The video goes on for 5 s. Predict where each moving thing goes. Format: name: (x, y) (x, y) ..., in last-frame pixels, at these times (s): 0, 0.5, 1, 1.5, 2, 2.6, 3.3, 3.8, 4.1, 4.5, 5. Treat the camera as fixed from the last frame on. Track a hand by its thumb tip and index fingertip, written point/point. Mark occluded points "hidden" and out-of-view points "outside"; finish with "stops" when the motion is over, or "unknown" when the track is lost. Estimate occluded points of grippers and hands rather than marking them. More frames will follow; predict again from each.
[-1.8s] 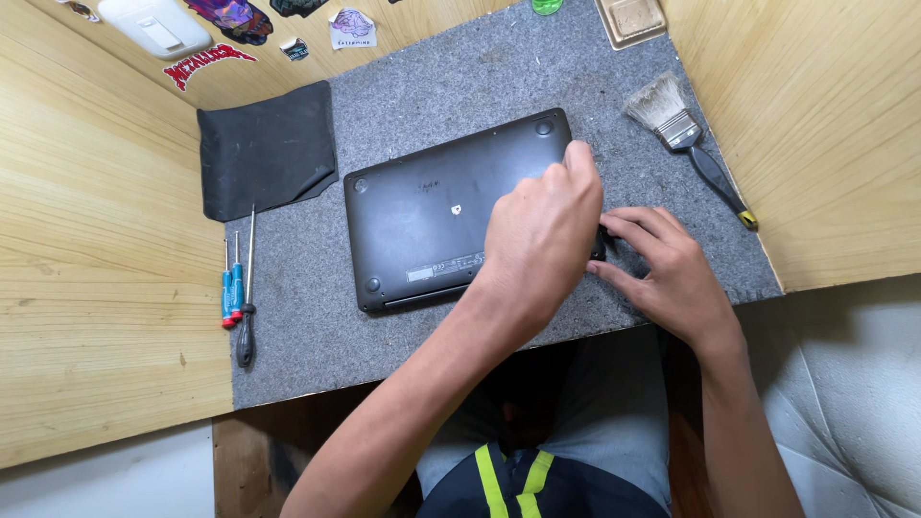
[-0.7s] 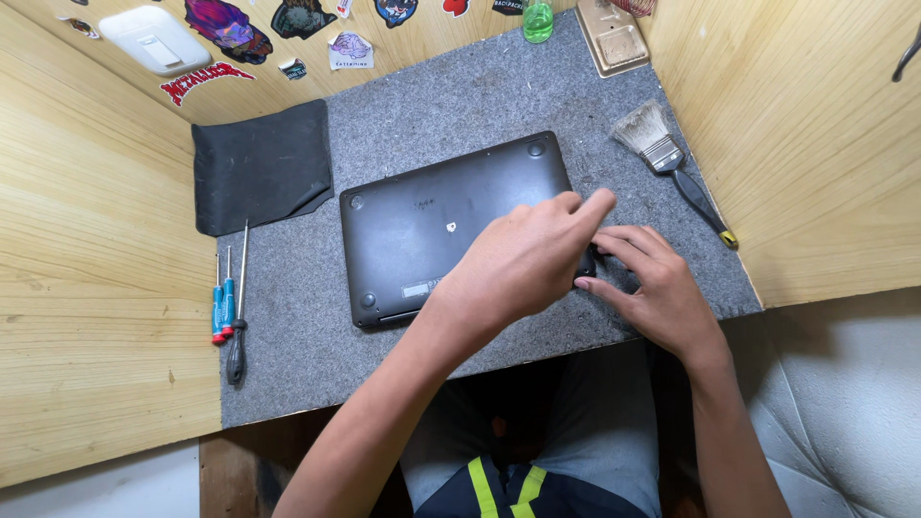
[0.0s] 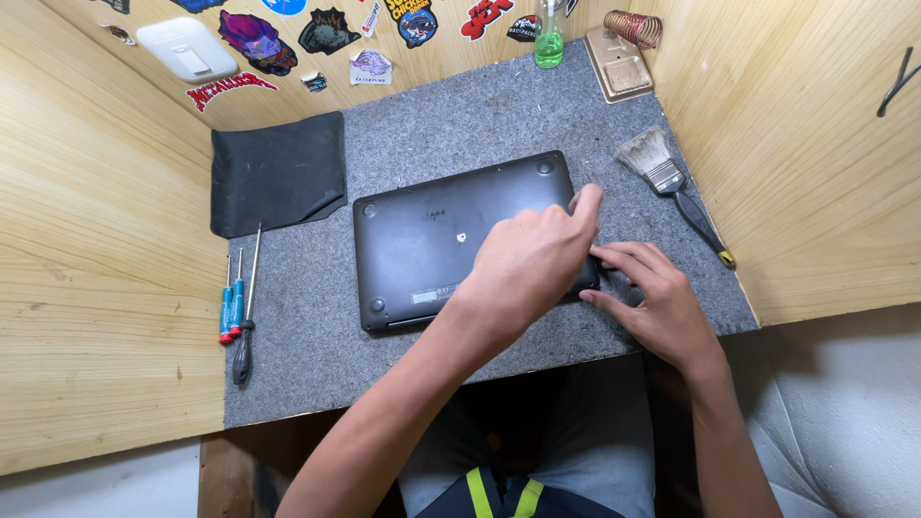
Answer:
small teal-handled screwdriver: hidden hidden hidden (536, 251) (482, 307) (469, 346) (463, 355) (470, 360) (466, 307) (528, 258) (279, 306)
left hand: (575, 253)/(589, 217) (573, 279)/(616, 226) (589, 264)/(604, 216) (544, 255)/(564, 214) (483, 311)/(467, 281) (482, 358)/(463, 332) (478, 364)/(463, 344) (484, 372)/(473, 352) (471, 315)/(459, 306) (531, 265)/(533, 260) (276, 316)/(265, 319)
right hand: (583, 294)/(589, 256) (586, 293)/(590, 259) (584, 293)/(585, 257) (584, 293)/(585, 250) (547, 320)/(553, 287) (529, 347)/(514, 328) (507, 358)/(490, 340) (503, 354)/(502, 344) (610, 272)/(604, 244) (600, 288)/(601, 260) (600, 282)/(598, 263)

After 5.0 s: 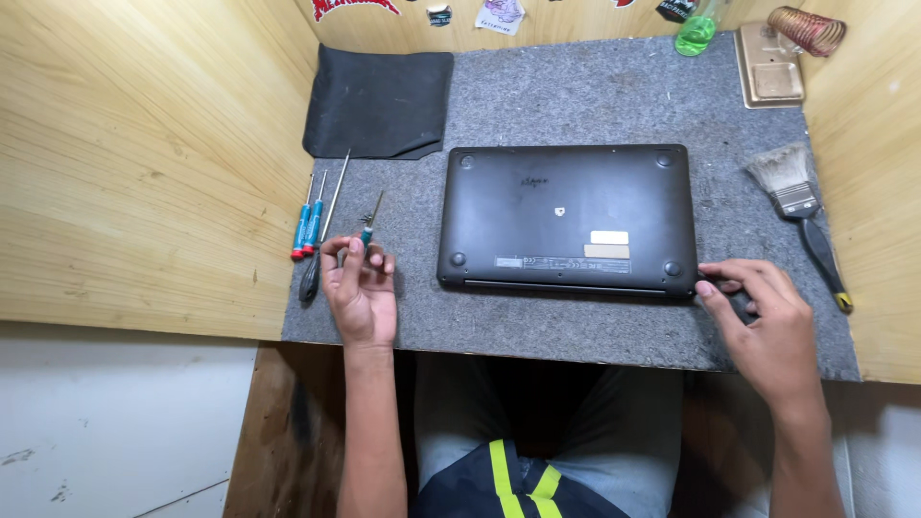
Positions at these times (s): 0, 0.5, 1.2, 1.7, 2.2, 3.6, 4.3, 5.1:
small teal-handled screwdriver: (366, 236) (393, 247) (484, 210) (546, 177) (556, 197) hidden hidden hidden
left hand: (361, 244)/(350, 246) (385, 252)/(375, 253) (491, 212)/(488, 208) (544, 176)/(557, 171) (556, 189)/(568, 168) (546, 185)/(579, 177) (547, 197)/(548, 183) (552, 184)/(580, 194)
right hand: (698, 291)/(700, 272) (710, 257)/(703, 246) (652, 185)/(650, 153) (653, 184)/(651, 153) (650, 184)/(649, 153) (654, 186)/(652, 154) stops

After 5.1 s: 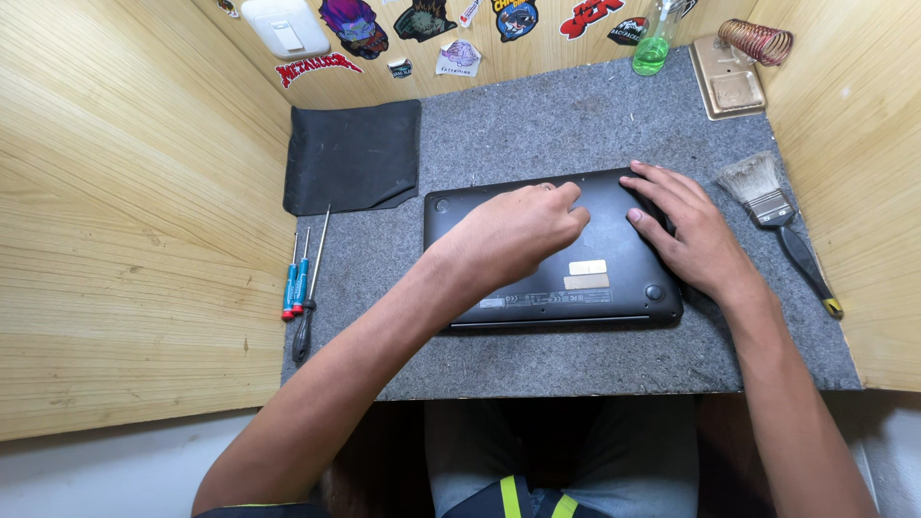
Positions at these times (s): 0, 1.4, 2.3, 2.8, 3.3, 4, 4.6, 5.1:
black laptop: (547, 246) (547, 246) (547, 246) (547, 246) (544, 251) (543, 261) (559, 265) (566, 264)
small teal-handled screwdriver: hidden hidden hidden (529, 229) (479, 213) (476, 223) (578, 147) (538, 324)
left hand: (527, 222)/(555, 229) (546, 222)/(556, 203) (538, 220)/(542, 215) (516, 233)/(521, 223) (464, 209)/(466, 207) (460, 215)/(463, 222) (557, 144)/(558, 156) (516, 339)/(521, 333)
right hand: (632, 215)/(622, 181) (632, 215)/(623, 182) (631, 213)/(624, 182) (631, 214)/(624, 183) (633, 213)/(627, 180) (660, 212)/(644, 180) (656, 391)/(666, 334) (575, 195)/(577, 153)

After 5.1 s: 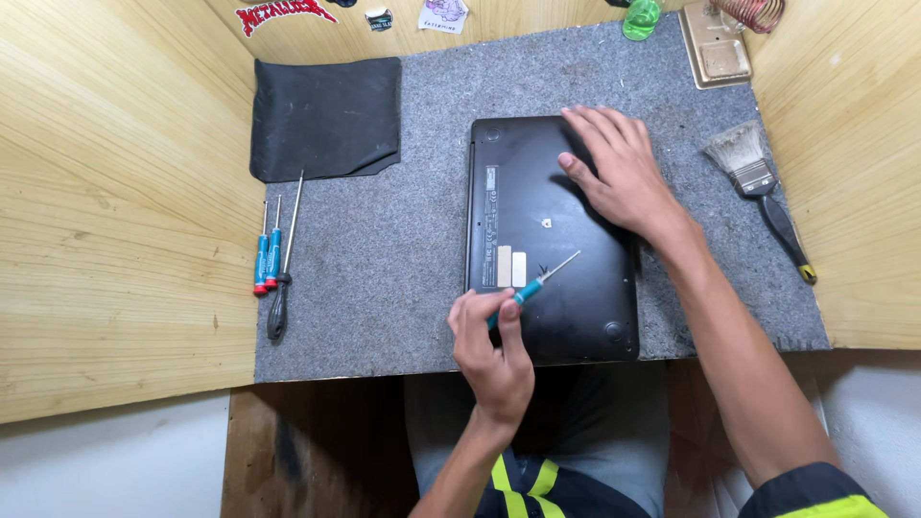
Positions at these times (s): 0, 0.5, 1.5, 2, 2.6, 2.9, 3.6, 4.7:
black laptop: (551, 232) (525, 206) stops
small teal-handled screwdriver: (530, 289) (430, 126) (425, 264) hidden hidden hidden hidden hidden
left hand: (508, 304)/(511, 300) (409, 128)/(416, 140) (447, 274)/(417, 264) (446, 270)/(477, 274) (442, 277)/(454, 273) (450, 282)/(459, 274) (462, 249)/(466, 271) (471, 267)/(486, 258)
right hand: (564, 159)/(565, 116) (604, 284)/(632, 207) (602, 283)/(628, 211) (602, 283)/(629, 211) (604, 282)/(630, 211) (605, 281)/(630, 210) (615, 263)/(631, 202) (579, 138)/(572, 118)

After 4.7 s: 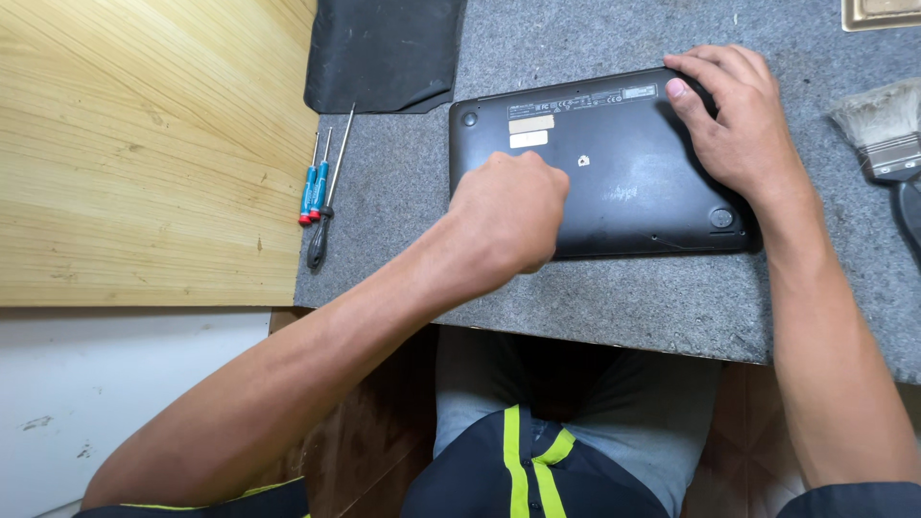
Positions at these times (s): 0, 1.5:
left hand: (514, 227)/(535, 219) (499, 223)/(508, 212)

